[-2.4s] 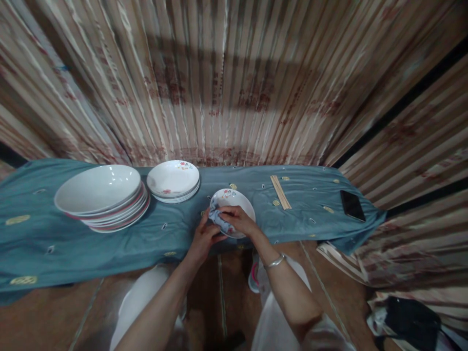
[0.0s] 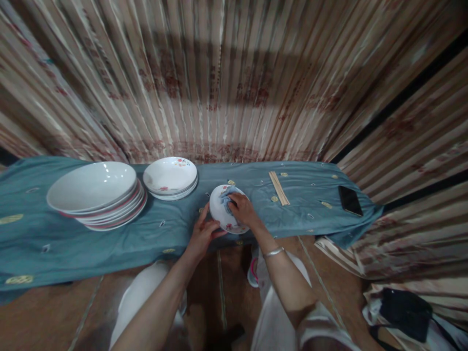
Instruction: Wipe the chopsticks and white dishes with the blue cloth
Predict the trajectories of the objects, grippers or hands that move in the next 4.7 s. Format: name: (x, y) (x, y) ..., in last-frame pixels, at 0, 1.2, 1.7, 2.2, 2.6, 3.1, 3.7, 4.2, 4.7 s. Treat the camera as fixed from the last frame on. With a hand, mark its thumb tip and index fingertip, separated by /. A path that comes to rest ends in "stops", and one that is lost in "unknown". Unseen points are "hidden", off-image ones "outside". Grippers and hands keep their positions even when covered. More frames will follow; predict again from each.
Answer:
blue cloth: (227, 202) (229, 226) (236, 221) (242, 208) (238, 199) (231, 194) (219, 198) (216, 209) (222, 221)
right hand: (229, 203)/(224, 199) (235, 230)/(230, 231) (242, 224)/(239, 227) (245, 211)/(243, 212) (241, 202)/(237, 201) (231, 196)/(228, 188) (219, 198)/(216, 189) (216, 210)/(211, 205) (223, 220)/(218, 220)

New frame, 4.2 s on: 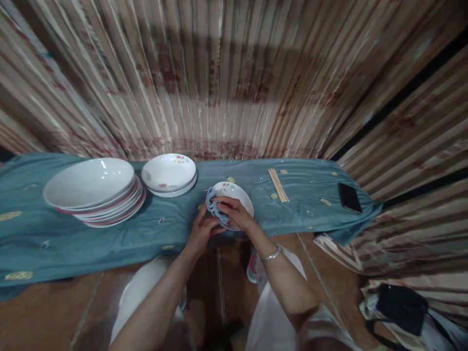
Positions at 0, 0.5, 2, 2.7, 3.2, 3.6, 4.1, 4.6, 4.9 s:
blue cloth: (215, 206) (221, 218) (240, 211) (234, 194) (224, 191) (217, 198) (221, 216) (229, 220) (234, 216)
right hand: (215, 207)/(210, 202) (221, 217)/(217, 217) (245, 212)/(242, 216) (235, 199)/(230, 191) (225, 197)/(220, 188) (218, 202)/(211, 193) (223, 219)/(216, 217) (237, 222)/(230, 225) (239, 217)/(234, 220)

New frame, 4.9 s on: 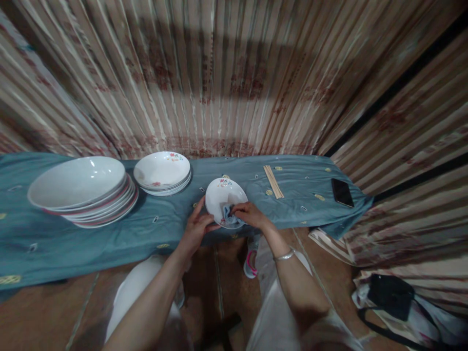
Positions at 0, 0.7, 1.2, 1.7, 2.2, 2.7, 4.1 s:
blue cloth: (229, 214) (229, 194) (220, 195) (220, 213) (233, 217) (241, 203) (213, 190)
right hand: (235, 214)/(229, 217) (234, 201)/(227, 199) (223, 201)/(217, 196) (226, 215)/(217, 217) (237, 214)/(234, 222) (241, 206)/(238, 208) (217, 192)/(211, 185)

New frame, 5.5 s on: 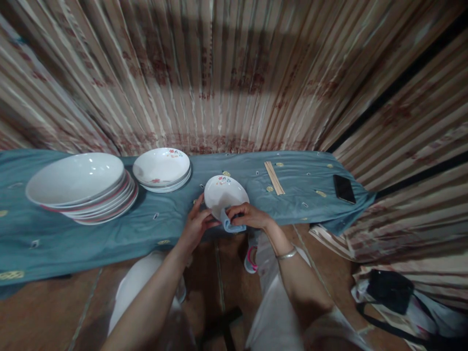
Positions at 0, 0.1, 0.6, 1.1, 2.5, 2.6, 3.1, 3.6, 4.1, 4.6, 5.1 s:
blue cloth: (231, 223) (232, 223) (240, 219) (241, 203) (213, 186) (211, 190) (211, 204) (212, 205) (215, 202) (218, 205) (219, 208)
right hand: (230, 225)/(229, 225) (233, 226)/(232, 226) (243, 219)/(239, 223) (246, 207)/(239, 209) (215, 189)/(210, 180) (213, 190)/(208, 182) (211, 201)/(205, 200) (211, 201)/(206, 200) (216, 197)/(208, 193) (216, 203)/(210, 195) (220, 219)/(214, 213)

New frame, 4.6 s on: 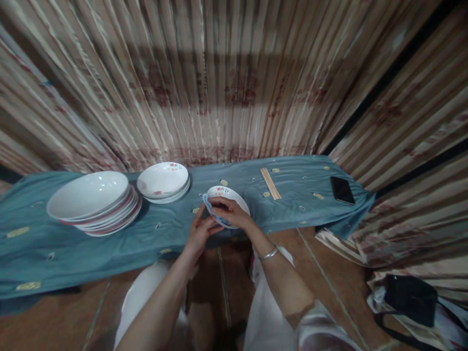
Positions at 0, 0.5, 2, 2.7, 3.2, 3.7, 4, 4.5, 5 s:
small white floral dish: (227, 207) (227, 206) (226, 195) (220, 197) (216, 196) (215, 200) stops
blue cloth: (214, 213) (215, 215) (260, 175) (208, 183) (206, 191) (204, 190) (204, 186) (212, 181) (220, 186)
left hand: (216, 216)/(207, 202) (213, 217)/(204, 203) (225, 199)/(217, 204) (209, 198)/(208, 198) (210, 203)/(210, 198) (210, 208)/(211, 201) (209, 208)/(211, 200) (209, 206)/(210, 198) (206, 205)/(208, 198)
right hand: (211, 210)/(206, 203) (216, 226)/(211, 221) (273, 173)/(269, 175) (203, 199)/(198, 190) (206, 204)/(197, 193) (206, 200)/(197, 189) (204, 191)/(198, 184) (214, 179)/(208, 177) (222, 183)/(217, 179)

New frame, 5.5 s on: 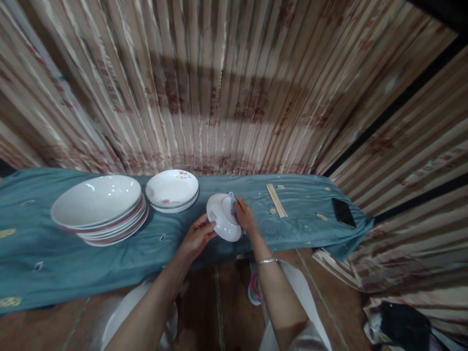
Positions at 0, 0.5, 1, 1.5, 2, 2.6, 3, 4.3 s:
blue cloth: (233, 204) (235, 208) (239, 217) (231, 233) (223, 234) (219, 224) (213, 215) (213, 202)
left hand: (217, 222)/(217, 214) (215, 225)/(213, 218) (215, 225)/(213, 219) (215, 225)/(214, 218) (216, 226)/(214, 219) (209, 219)/(210, 219) (206, 216)/(209, 218) (217, 226)/(213, 220)
right hand: (236, 203)/(232, 196) (237, 213)/(237, 204) (237, 227)/(241, 215) (222, 247)/(234, 228) (212, 255)/(216, 234) (212, 242)/(207, 226) (208, 230)/(205, 215) (215, 200)/(208, 198)

